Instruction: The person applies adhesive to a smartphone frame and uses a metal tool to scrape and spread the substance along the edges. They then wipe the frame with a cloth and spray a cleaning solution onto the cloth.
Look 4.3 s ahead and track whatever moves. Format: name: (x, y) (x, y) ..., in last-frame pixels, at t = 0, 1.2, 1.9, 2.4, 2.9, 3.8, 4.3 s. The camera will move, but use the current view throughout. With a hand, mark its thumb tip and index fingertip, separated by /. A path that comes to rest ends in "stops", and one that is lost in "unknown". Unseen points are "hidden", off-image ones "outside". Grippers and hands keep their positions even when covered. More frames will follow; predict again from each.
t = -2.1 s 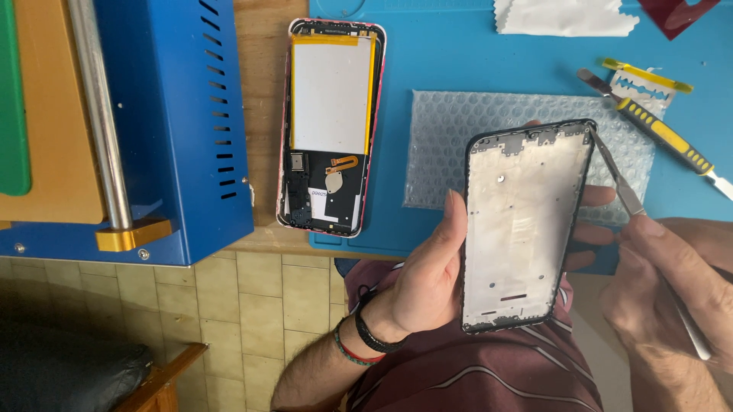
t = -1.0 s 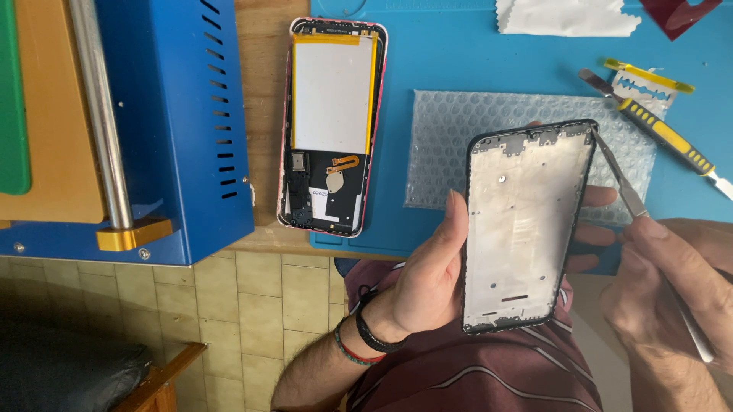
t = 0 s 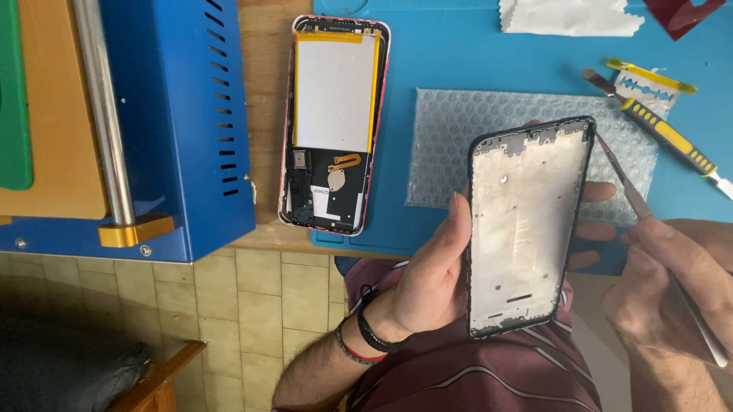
black phone frame with silver plate: (527, 228) (527, 229) (534, 233) (542, 240) stops
metal scalpel: (651, 224) (660, 226) (698, 225) (697, 192) (696, 162) (692, 179) (691, 164)
left hand: (462, 196)/(593, 176) (463, 194)/(584, 172) (473, 221)/(540, 129) (497, 244)/(537, 129) stops
right hand: (651, 247)/(650, 229) (681, 249)/(659, 237) outside/(697, 247) unknown

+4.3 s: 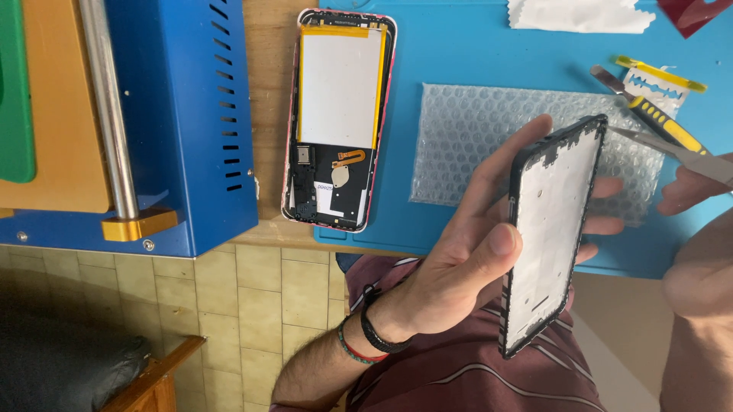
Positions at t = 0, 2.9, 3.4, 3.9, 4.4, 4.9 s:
black phone frame with silver plate: (551, 235) (538, 225) (529, 223) (507, 226) (513, 193) (519, 202)
metal scalpel: (696, 162) (696, 168) outside outside outside outside
left hand: (507, 237)/(543, 126) (474, 203)/(566, 141) (459, 186)/(590, 151) (426, 191)/(560, 128) (366, 215)/(494, 82) (376, 330)/(456, 126)
right hand: outside/(684, 179) (699, 252)/(688, 188) unknown

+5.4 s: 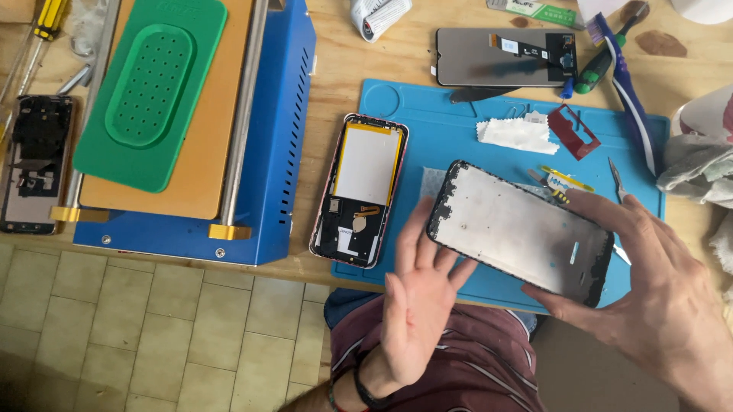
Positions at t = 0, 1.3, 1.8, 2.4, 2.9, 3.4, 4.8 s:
black phone frame with silver plate: (521, 233) (534, 212) (538, 206) (531, 209) (556, 192) (515, 229) (511, 225)
bubble wrap sheet: (487, 206) (487, 206) (487, 206) (506, 208) (513, 207) (504, 237) (504, 237)
yellow and black pry tool: (561, 197) (600, 188) (619, 199) stops
left hand: (390, 278)/(429, 204) (421, 322)/(405, 313) (509, 306)/(510, 281) (526, 302)/(508, 256) (506, 294)/(491, 266) (496, 337)/(488, 307) (495, 318)/(503, 302)
right hand: (536, 291)/(578, 200) (541, 262)/(573, 181) (547, 257)/(581, 172) (547, 274)/(567, 175) (570, 267)/(603, 159) (525, 278)/(553, 190) (521, 287)/(551, 196)

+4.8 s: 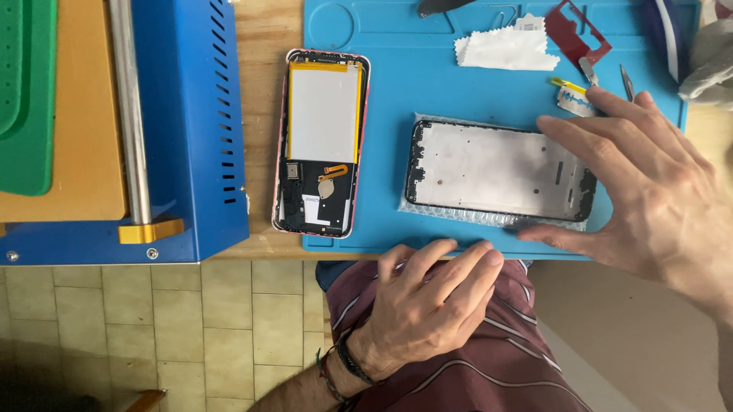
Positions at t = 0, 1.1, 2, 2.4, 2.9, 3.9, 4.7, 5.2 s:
left hand: (489, 275)/(496, 261) (492, 267)/(505, 259) (433, 234)/(380, 110) (396, 245)/(380, 123) (417, 268)/(385, 128) (383, 311)/(394, 299) (363, 257)/(381, 275) (377, 259)/(374, 290)

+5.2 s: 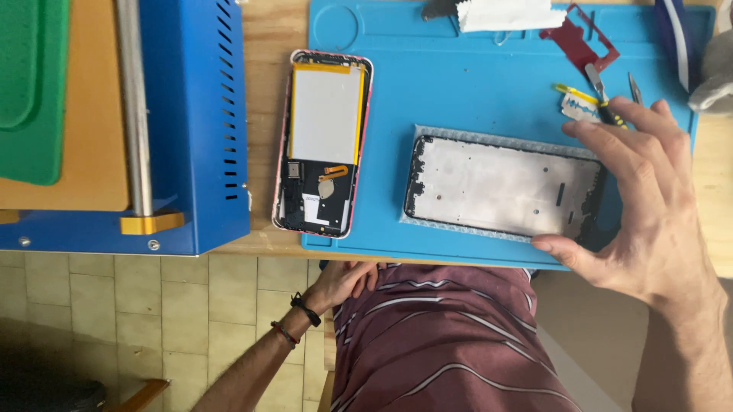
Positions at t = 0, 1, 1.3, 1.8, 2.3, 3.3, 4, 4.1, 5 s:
left hand: (377, 258)/(373, 289) (386, 254)/(383, 272) (383, 253)/(382, 268) (383, 253)/(381, 271) (383, 252)/(380, 269) (385, 253)/(382, 271) (382, 252)/(381, 268) (381, 253)/(381, 269) (411, 275)/(395, 127)
right hand: (537, 242)/(583, 131) (541, 252)/(589, 131) (548, 257)/(596, 130) (552, 256)/(597, 128) (550, 252)/(593, 127) (552, 254)/(591, 127) (538, 256)/(581, 133) (538, 255)/(579, 134) (664, 256)/(673, 135)

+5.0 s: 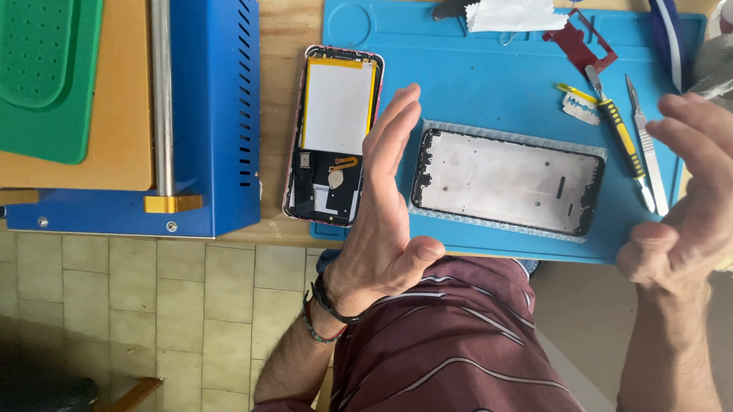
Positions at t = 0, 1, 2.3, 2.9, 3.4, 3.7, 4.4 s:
small white sticker: hidden hidden outside (519, 30) (462, 135) (531, 239) (599, 273)
left hand: (430, 252)/(412, 116) (441, 222)/(443, 174) (424, 214)/(435, 187) (437, 202)/(424, 164) (478, 159)/(456, 130) (537, 255)/(536, 239) (577, 266)/(562, 255)
right hand: (665, 242)/(672, 130) outside/(719, 155) outside (537, 30)/(545, 15) (476, 144)/(474, 131) (539, 234)/(528, 172) (563, 248)/(551, 245)

